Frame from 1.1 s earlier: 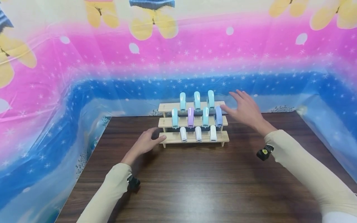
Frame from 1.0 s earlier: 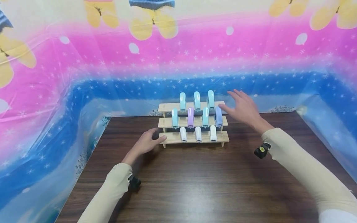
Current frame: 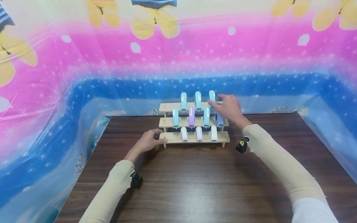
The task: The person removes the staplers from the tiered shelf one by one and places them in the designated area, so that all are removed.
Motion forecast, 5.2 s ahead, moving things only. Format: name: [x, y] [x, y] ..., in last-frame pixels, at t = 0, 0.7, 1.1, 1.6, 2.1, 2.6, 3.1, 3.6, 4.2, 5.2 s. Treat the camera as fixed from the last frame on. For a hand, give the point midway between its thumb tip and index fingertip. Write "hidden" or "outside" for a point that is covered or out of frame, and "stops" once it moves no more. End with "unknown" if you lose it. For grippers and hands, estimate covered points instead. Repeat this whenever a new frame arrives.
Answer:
light teal stapler: [212, 99] [212, 99] [212, 99] [215, 93] [226, 93] [234, 97] [237, 104] [236, 114] [235, 124] [233, 128]
right hand: [207, 100] [206, 102] [206, 102] [210, 96] [220, 96] [228, 99] [231, 106] [231, 114] [231, 123] [231, 127]

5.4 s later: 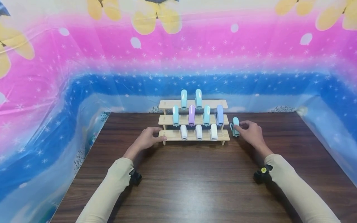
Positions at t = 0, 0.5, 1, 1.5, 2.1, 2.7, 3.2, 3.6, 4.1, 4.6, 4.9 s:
light teal stapler: [199, 98] [199, 98] [199, 98] [199, 98] [199, 98] [199, 98] [199, 97] [199, 97] [199, 97] [201, 92] [206, 90]
right hand: [231, 124] [234, 114] [226, 102] [214, 96] [203, 97] [195, 100] [193, 101] [193, 101] [194, 100] [197, 96] [201, 93]

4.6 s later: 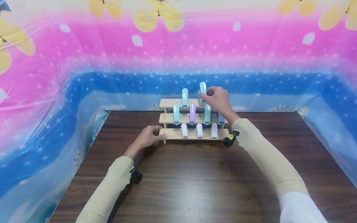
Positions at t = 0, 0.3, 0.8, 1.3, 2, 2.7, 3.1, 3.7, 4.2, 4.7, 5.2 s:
light teal stapler: [202, 91] [207, 89] [219, 88] [232, 91] [245, 100] [250, 109] [250, 114] [249, 121] [246, 125] stops
right hand: [198, 94] [202, 92] [213, 91] [225, 94] [237, 102] [243, 110] [244, 114] [243, 121] [241, 124] [239, 126] [240, 123]

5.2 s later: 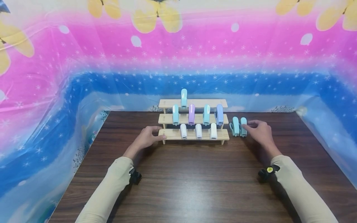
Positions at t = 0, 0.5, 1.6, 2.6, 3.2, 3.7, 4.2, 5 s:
right hand: [239, 123] [240, 115] [225, 102] [201, 97] [190, 96] [183, 100] [182, 100] [179, 103]

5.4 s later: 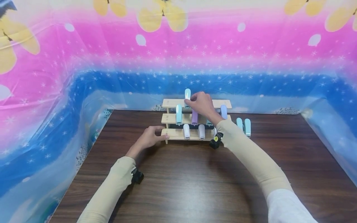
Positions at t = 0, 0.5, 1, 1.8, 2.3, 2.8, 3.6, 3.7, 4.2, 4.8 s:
light teal stapler: [187, 97] [187, 97] [190, 93] [199, 87] [206, 88] [215, 87] [231, 89] [233, 90] [242, 95] [250, 102]
right hand: [183, 102] [183, 102] [185, 99] [194, 93] [200, 93] [210, 91] [225, 93] [227, 94] [235, 98] [243, 104]

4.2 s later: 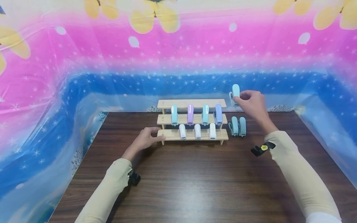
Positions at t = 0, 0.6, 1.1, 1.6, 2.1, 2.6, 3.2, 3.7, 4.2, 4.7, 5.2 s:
light teal stapler: [235, 94] [243, 101] [250, 106] [253, 114] [251, 121] [250, 125] [250, 125] [250, 128] [250, 128] [250, 128] hidden
right hand: [229, 97] [237, 103] [244, 108] [247, 115] [246, 121] [246, 124] [246, 125] [249, 121] [244, 113] [230, 112] [219, 114]

